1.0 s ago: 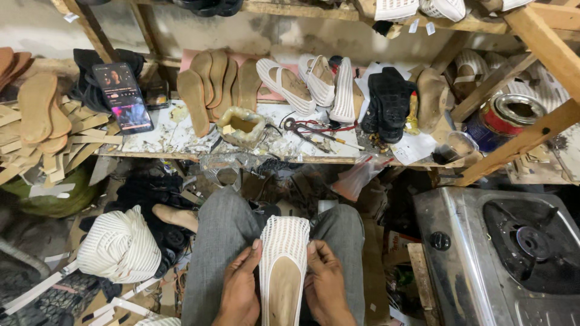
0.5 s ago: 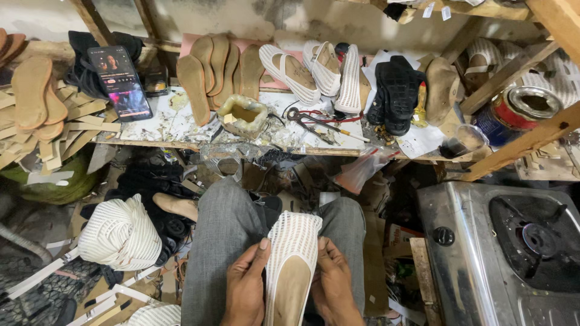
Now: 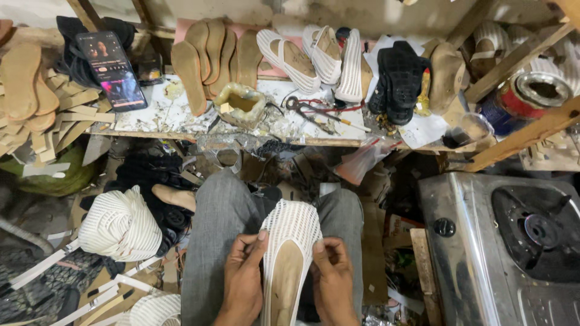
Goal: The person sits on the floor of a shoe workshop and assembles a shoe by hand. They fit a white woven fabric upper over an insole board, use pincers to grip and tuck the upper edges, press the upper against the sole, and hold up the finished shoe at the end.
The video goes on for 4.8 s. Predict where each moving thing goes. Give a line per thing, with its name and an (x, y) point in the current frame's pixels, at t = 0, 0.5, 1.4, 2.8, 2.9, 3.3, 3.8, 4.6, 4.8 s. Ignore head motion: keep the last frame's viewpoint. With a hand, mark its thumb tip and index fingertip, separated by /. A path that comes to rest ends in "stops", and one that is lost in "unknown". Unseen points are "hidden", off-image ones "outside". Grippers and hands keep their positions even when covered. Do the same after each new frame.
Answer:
white woven shoe upper on a wooden last: (289, 264) (293, 266) (294, 264) (297, 269) (295, 272) (290, 271) (294, 272) (274, 262) (301, 246)
left hand: (261, 236)/(265, 239) (265, 233)/(270, 244) (269, 231)/(270, 244) (276, 240)/(279, 243) (274, 239)/(278, 242) (270, 239)/(276, 241) (281, 244)/(308, 264) (252, 210)/(293, 214) (290, 229)/(304, 213)
right hand: (320, 242)/(316, 242) (323, 243)/(317, 245) (312, 245)/(311, 246) (324, 249)/(315, 247) (324, 248)/(314, 246) (319, 245)/(309, 248) (324, 249)/(311, 249) (336, 270)/(314, 234) (339, 228)/(320, 203)

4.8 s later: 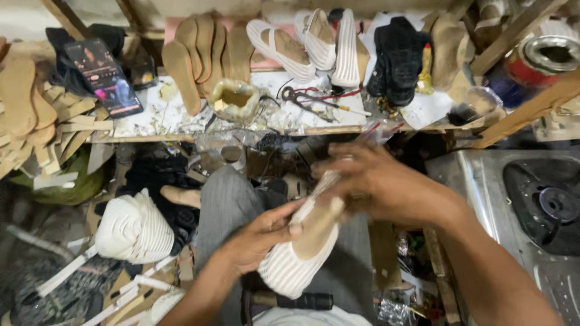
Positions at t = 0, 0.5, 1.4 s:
white woven shoe upper on a wooden last: (306, 237) (302, 174) (303, 178)
left hand: (294, 221)/(308, 204) (283, 180)/(284, 153) (283, 182)/(290, 163)
right hand: (343, 217)/(321, 193) (322, 193)/(326, 164) (328, 190)/(324, 171)

